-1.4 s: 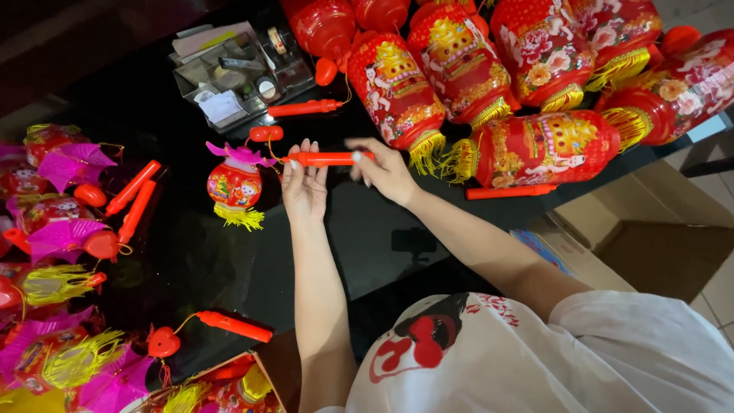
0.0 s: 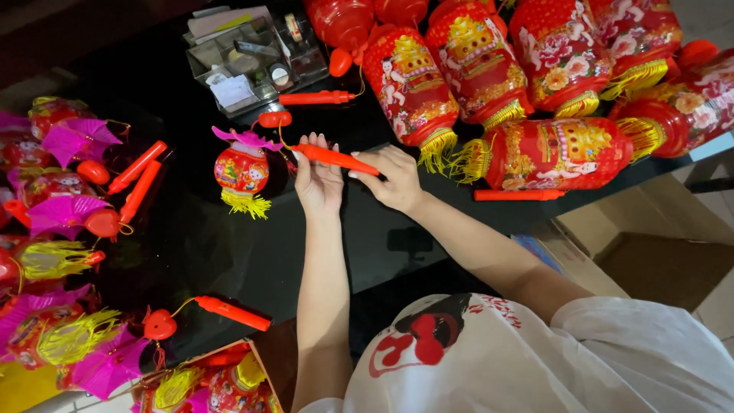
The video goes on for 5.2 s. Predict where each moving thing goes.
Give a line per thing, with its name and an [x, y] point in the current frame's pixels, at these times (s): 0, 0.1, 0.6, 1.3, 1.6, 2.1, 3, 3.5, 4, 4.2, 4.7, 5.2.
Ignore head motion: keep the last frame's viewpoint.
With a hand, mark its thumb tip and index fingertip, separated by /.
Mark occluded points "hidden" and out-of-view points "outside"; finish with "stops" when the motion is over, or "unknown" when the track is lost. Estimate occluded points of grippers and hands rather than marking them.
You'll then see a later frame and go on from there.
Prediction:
red plastic lantern handle: [336, 159] [338, 159] [327, 171] [322, 145] [340, 139] [341, 166] [354, 137] [321, 167] [325, 162] [321, 160] [322, 161] [327, 155]
blue and white battery: hidden hidden [295, 161] [299, 165] [300, 167] [312, 161] [339, 141] [326, 165] stops
blue and white battery: hidden hidden hidden [330, 182] [334, 178] [329, 167] [345, 124] [349, 131] stops
left hand: [299, 155]/[305, 139] [298, 154]/[304, 139] [285, 150]/[296, 142] [315, 141]/[335, 145] [309, 140]/[326, 136] [301, 146]/[313, 135] [324, 143]/[322, 131] [286, 148]/[297, 137] [295, 151]/[294, 133] [290, 150]/[291, 133] [295, 151]/[289, 133] [299, 150]/[291, 135]
right hand: [352, 169]/[350, 154] [356, 171]/[355, 148] [347, 190]/[339, 186] [299, 123]/[306, 115] [340, 118]/[333, 113] [329, 174]/[336, 157] [343, 143]/[348, 130] [326, 181]/[325, 178] [339, 172]/[336, 164] [339, 171]/[337, 167] [340, 170]/[339, 164] [340, 168]/[339, 151]

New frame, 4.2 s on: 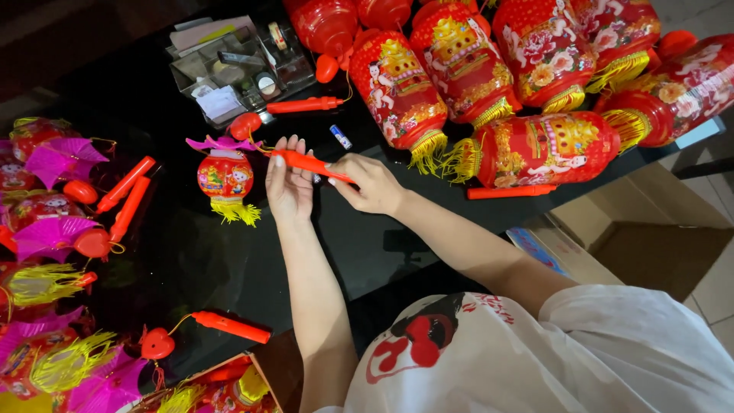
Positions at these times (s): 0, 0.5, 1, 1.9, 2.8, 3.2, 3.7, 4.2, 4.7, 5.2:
red plastic lantern handle: [313, 166] [315, 167] [319, 161] [318, 163] [324, 158] [318, 157] [324, 159] [325, 157] [327, 161] [327, 164]
left hand: [281, 158]/[282, 140] [286, 158]/[280, 141] [290, 157]/[282, 143] [289, 161]/[282, 143] [292, 160]/[282, 142] [297, 158]/[287, 142] [291, 162]/[283, 144] [296, 160]/[287, 140] [306, 162]/[295, 141] [308, 164]/[298, 142]
right hand: [333, 176]/[329, 172] [333, 175]/[332, 169] [333, 173]/[331, 157] [338, 170]/[334, 162] [337, 166]/[334, 153] [342, 155]/[338, 162] [340, 164]/[335, 159] [339, 167]/[338, 162] [341, 153]/[345, 171] [341, 156]/[333, 169]

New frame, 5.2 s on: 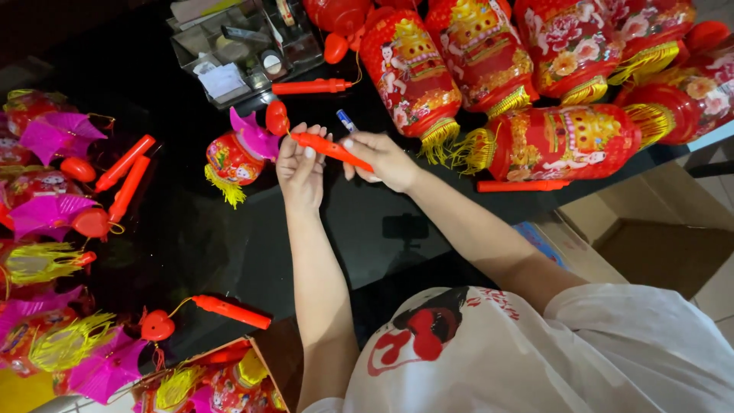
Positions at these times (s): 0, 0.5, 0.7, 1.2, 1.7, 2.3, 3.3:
small round red lantern with magenta top: [236, 158] [236, 159] [236, 158] [241, 162] [311, 214] [303, 355] outside
red plastic lantern handle: [331, 150] [329, 150] [324, 151] [332, 155] [329, 193] [278, 331] outside
left hand: [312, 150]/[302, 127] [312, 151]/[302, 129] [311, 154]/[301, 130] [317, 154]/[305, 129] [307, 264]/[225, 244] [284, 367]/[263, 356] outside
right hand: [346, 143]/[337, 156] [336, 163]/[333, 142] [341, 152]/[326, 151] [333, 173]/[338, 145] [344, 195]/[332, 174] [296, 313]/[284, 311] outside

